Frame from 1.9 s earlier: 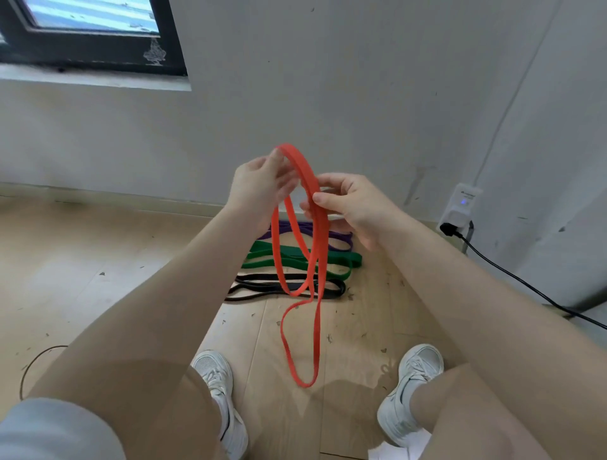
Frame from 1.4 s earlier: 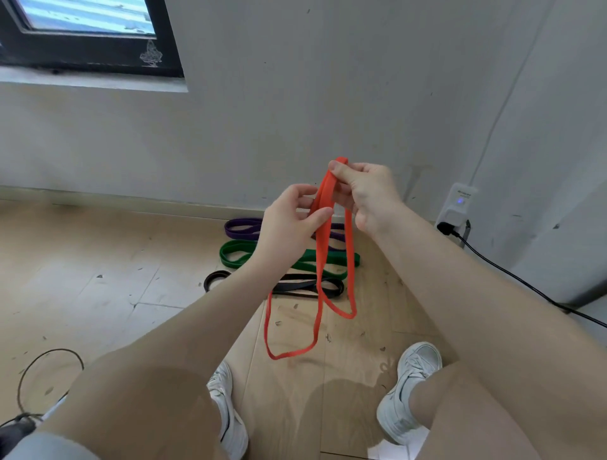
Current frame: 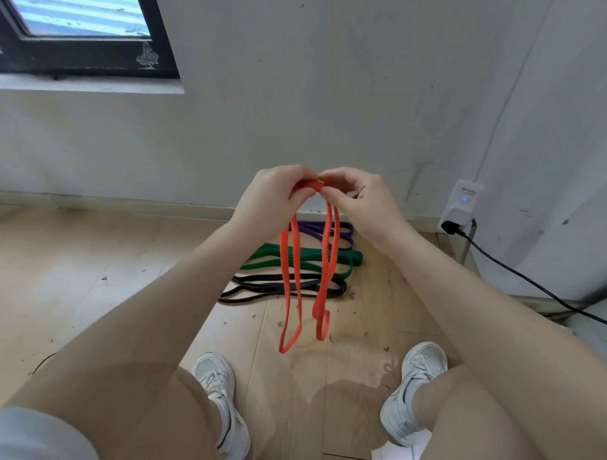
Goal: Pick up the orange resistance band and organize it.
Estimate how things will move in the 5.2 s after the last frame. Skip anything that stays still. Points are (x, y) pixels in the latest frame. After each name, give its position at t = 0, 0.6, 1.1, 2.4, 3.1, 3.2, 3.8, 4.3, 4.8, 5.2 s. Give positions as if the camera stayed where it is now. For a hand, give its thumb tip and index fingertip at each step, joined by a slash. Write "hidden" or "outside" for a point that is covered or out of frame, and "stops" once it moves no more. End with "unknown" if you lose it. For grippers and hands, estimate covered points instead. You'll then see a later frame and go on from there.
orange resistance band: (325, 258) (286, 265) (308, 252) (294, 234) (289, 247) (293, 260) (294, 260) (283, 250) (286, 289) (280, 318)
left hand: (311, 182)/(316, 170) (283, 199)/(293, 187) (302, 218)/(311, 203) (304, 226)/(304, 230) (245, 220)/(253, 221) (256, 244)/(261, 249) (280, 225)/(281, 220) (241, 210)/(253, 202) (230, 269)/(236, 266) (234, 311)/(240, 308)
right hand: (320, 184)/(313, 175) (313, 192)/(306, 184) (302, 181)/(297, 172) (298, 171)/(300, 156) (304, 253)/(299, 245) (307, 256)/(301, 251) (303, 290)/(300, 284) (298, 277)/(298, 276) (325, 311)/(317, 284) (332, 318)/(318, 315)

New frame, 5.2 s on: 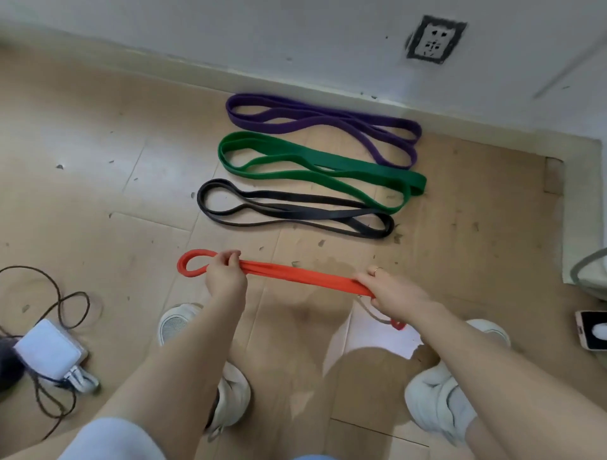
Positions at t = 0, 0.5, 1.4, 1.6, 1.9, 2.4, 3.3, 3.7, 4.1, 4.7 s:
orange resistance band: (296, 275) (292, 259) (291, 265) (294, 267) (300, 269) (292, 262) (298, 265) (297, 264) (294, 263) (299, 266)
left hand: (232, 255)/(240, 251) (237, 249)/(236, 248) (244, 249)/(234, 236) (258, 252)/(248, 234) (288, 281)/(292, 259) (314, 273)/(313, 270) (343, 273)/(348, 259) (340, 268)/(340, 258) (315, 282)/(320, 286) (297, 314)/(309, 289)
right hand: (372, 289)/(351, 277) (347, 266)/(348, 248) (366, 287)/(381, 255) (342, 318)/(345, 272) (370, 331)/(360, 287) (395, 275)/(399, 272) (415, 285)/(418, 281) (399, 303)/(406, 314) (379, 274)/(385, 297) (404, 271)/(412, 265)

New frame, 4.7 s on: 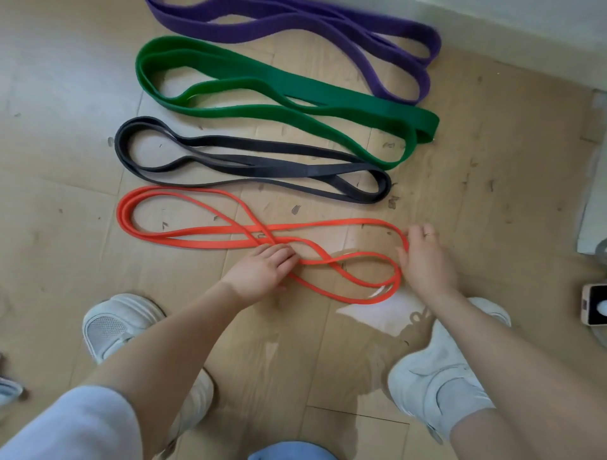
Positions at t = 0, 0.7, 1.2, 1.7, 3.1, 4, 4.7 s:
orange resistance band: (267, 239) (290, 224) (273, 220) (271, 229) (283, 230) (289, 241) (289, 241)
left hand: (267, 298)/(282, 266) (278, 238)/(284, 224) (294, 210)/(296, 206) (297, 220)/(297, 212) (271, 241)/(274, 244) (267, 257)/(280, 241) (276, 250)/(280, 242)
right hand: (399, 246)/(409, 237) (424, 228)/(427, 224) (400, 258)/(402, 256) (399, 314)/(394, 306) (337, 277)/(330, 264) (346, 251)/(340, 237) (407, 271)/(398, 266)

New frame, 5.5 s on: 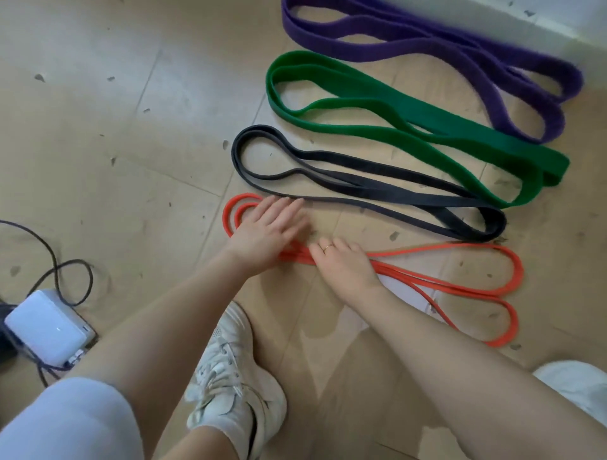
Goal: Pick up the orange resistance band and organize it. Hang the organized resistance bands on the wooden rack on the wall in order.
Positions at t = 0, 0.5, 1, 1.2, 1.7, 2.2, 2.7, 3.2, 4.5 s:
orange resistance band: (377, 267) (357, 268) (361, 277) (383, 301) hidden hidden hidden hidden hidden
purple resistance band: (436, 47) (436, 47) (436, 47) (436, 47) (436, 47) (433, 62) (430, 73) outside hidden
left hand: (268, 258)/(291, 225) (251, 257)/(250, 245) (253, 236)/(258, 223) (258, 241)/(265, 205) (341, 82)/(325, 46) (300, 3)/(289, 6) outside unknown
right hand: (328, 259)/(320, 255) (343, 264)/(334, 253) (342, 269)/(341, 245) (360, 286)/(366, 253) (413, 130)/(417, 96) (363, 10)/outside outside unknown

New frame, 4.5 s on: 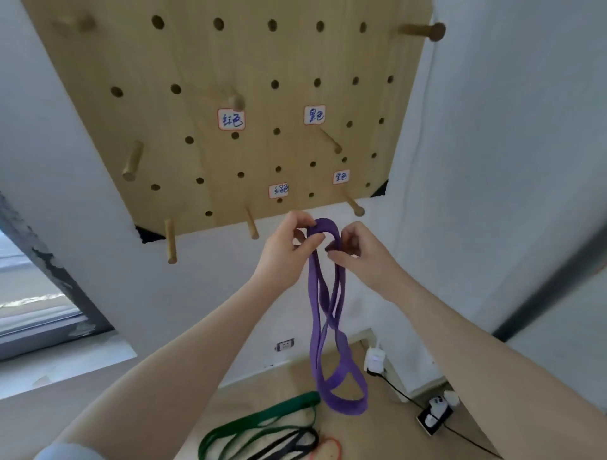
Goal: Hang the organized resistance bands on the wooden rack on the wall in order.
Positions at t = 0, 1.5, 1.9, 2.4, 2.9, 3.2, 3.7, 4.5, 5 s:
purple resistance band: (329, 313) (325, 250) (340, 242) stops
green resistance band: (261, 422) (261, 422) (261, 422) (261, 422) (271, 397) (286, 423) (274, 370) (274, 336) (265, 303)
left hand: (321, 231)/(317, 224) (334, 225)/(324, 208) (234, 375)/(233, 365) outside (203, 452)/(198, 457) (220, 441)/(215, 448) (237, 368)/(227, 373) (247, 281)/(236, 278) (260, 227)/(251, 226)
right hand: (326, 251)/(340, 245) (363, 227)/(363, 210) (272, 339)/(267, 343) (227, 441)/(224, 436) (214, 438)/(209, 429) (225, 417)/(221, 416) (245, 359)/(243, 352) (259, 291)/(267, 274) (273, 238)/(268, 218)

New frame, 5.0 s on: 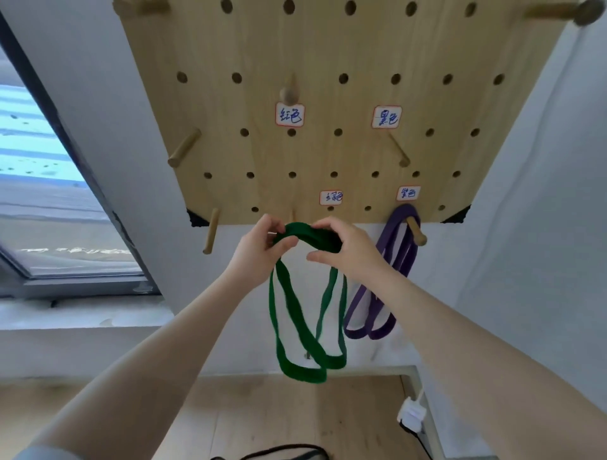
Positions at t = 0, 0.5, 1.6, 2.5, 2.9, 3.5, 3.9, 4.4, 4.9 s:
green resistance band: (302, 308) (291, 264) (298, 274) stops
black resistance band: (280, 452) (280, 452) (280, 452) (280, 452) outside (275, 442) (248, 395) (275, 375) (357, 291)
left hand: (296, 236)/(286, 233) (288, 212)/(284, 210) (267, 285)/(263, 279) outside outside (241, 435)/(233, 430) (225, 375)/(216, 367) (247, 318)/(241, 310) (370, 199)/(369, 192)
right hand: (306, 252)/(307, 228) (299, 213)/(306, 210) (296, 288)/(305, 290) outside/(232, 451) outside/(226, 457) (261, 426)/(260, 422) (249, 371)/(256, 362) (261, 326)/(269, 316) (396, 206)/(404, 198)

